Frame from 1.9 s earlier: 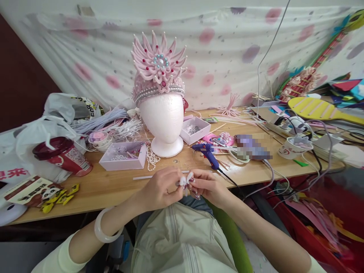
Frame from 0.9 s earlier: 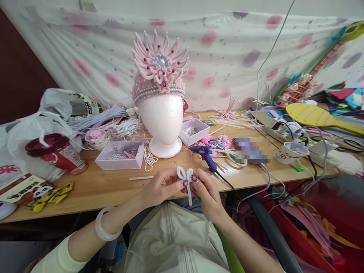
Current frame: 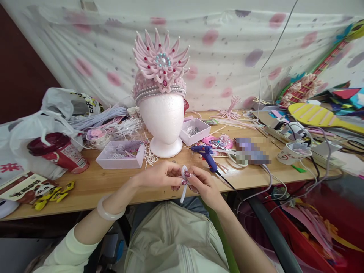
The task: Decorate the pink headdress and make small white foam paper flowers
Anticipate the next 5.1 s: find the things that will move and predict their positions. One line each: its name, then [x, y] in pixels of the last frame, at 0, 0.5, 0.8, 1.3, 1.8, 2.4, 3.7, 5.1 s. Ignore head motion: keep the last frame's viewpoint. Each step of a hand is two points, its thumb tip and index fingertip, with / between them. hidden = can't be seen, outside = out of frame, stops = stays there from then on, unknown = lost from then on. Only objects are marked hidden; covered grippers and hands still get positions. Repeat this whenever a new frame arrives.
small white looped flower: [185, 177] [183, 173] [182, 170] [182, 165] [184, 163] [185, 166] [183, 169] [184, 170]
left hand: [186, 186]/[185, 185] [185, 188]/[181, 191] [177, 180]/[173, 180] [177, 160]/[174, 166] [179, 162]/[178, 168] [175, 168]/[183, 167] [171, 174]/[181, 172] [174, 173]/[178, 173]
right hand: [186, 173]/[190, 185] [183, 173]/[184, 178] [178, 172]/[182, 176] [181, 168]/[182, 169] [182, 166]/[181, 168] [185, 170]/[183, 171] [186, 170]/[180, 176] [185, 174]/[181, 177]

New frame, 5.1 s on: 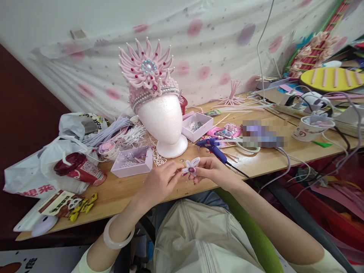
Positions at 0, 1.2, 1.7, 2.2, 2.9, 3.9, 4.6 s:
small white looped flower: [191, 166] [187, 168] [190, 163] [186, 178] [192, 166] [184, 166] [178, 171]
left hand: [182, 171]/[185, 170] [185, 169]/[182, 177] [180, 171]/[182, 177] [185, 172]/[180, 178] [189, 170]/[185, 178] [178, 168]/[179, 172] [172, 177]/[175, 180]
right hand: [190, 170]/[189, 173] [189, 174]/[188, 176] [188, 169]/[187, 171] [191, 180]/[189, 183] [192, 172]/[189, 175] [189, 166]/[187, 175] [178, 174]/[178, 180]

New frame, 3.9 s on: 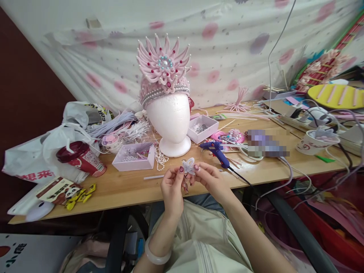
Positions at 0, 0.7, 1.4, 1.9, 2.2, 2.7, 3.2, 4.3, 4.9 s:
small white looped flower: [189, 166] [180, 171] [178, 170] [177, 170] [178, 169] [177, 173] [178, 170] [180, 169] [179, 166]
left hand: [183, 168]/[182, 172] [176, 176]/[178, 179] [175, 174]/[175, 176] [172, 173]/[174, 174] [176, 173]/[177, 172] [176, 176]/[173, 178] [175, 174]/[176, 174] [178, 172]/[177, 172] [174, 171]/[180, 173]
right hand: [194, 166]/[191, 175] [182, 174]/[181, 179] [181, 173]/[181, 179] [179, 173]/[179, 178] [181, 173]/[180, 176] [182, 176]/[181, 180] [182, 175]/[183, 181] [182, 174]/[183, 179] [182, 169]/[184, 176]

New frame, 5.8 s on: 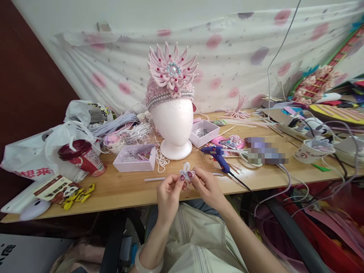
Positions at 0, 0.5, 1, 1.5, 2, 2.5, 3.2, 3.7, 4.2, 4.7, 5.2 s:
small white looped flower: [186, 172] [186, 172] [175, 168] [138, 173] [111, 181] stops
long white craft strip: [158, 179] [158, 179] [158, 179] [158, 179] [173, 176] [202, 144] [220, 156] [232, 157] [231, 159] [230, 161] [233, 159]
left hand: [184, 175]/[186, 182] [184, 173]/[185, 176] [179, 171]/[175, 168] [134, 173]/[134, 170] [158, 180]/[165, 183] [198, 173]/[202, 186] [196, 177]/[191, 193] [191, 183]/[195, 189] [193, 180]/[189, 186] [188, 180]/[189, 182] [187, 183]/[185, 183]
right hand: [190, 174]/[194, 185] [191, 169]/[196, 182] [198, 168]/[198, 181] [185, 175]/[185, 173] [190, 172]/[192, 176] [210, 143]/[205, 149] [189, 167]/[191, 176] [195, 165]/[196, 175] [191, 169]/[192, 174] [191, 170]/[193, 176] [188, 174]/[192, 177]

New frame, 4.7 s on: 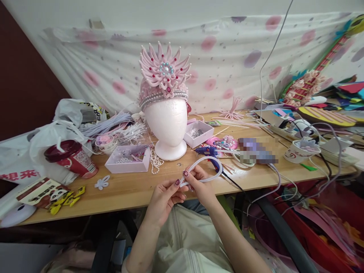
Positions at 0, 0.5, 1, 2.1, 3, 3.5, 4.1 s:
long white craft strip: [218, 162] [221, 163] [211, 160] [215, 161] [197, 166] [196, 176] [189, 173]
left hand: [181, 181]/[182, 183] [179, 184]/[178, 184] [179, 178]/[178, 176] [183, 181]/[184, 191] [177, 185]/[178, 195] [179, 186]/[182, 198] [180, 168]/[184, 169]
right hand: [184, 171]/[186, 176] [180, 174]/[184, 178] [180, 168]/[180, 173] [183, 175]/[182, 176] [212, 152]/[212, 145] [215, 153]/[216, 145] [204, 155]/[204, 145]

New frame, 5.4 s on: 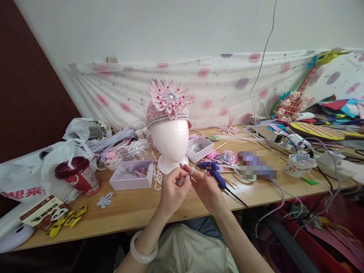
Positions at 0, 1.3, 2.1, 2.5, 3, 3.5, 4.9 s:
long white craft strip: [191, 173] [187, 219] [186, 205] [189, 186] [188, 200] [184, 199] [189, 203]
left hand: [188, 177]/[188, 182] [195, 184]/[192, 194] [192, 183]/[190, 189] [191, 184]/[190, 196] [191, 185]/[194, 191] [185, 186]/[186, 191] [192, 202]/[190, 202]
right hand: [205, 171]/[187, 167] [225, 171]/[188, 172] [216, 168]/[187, 174] [214, 172]/[184, 176] [210, 170]/[186, 180] [195, 183]/[179, 181] [191, 180]/[189, 201]

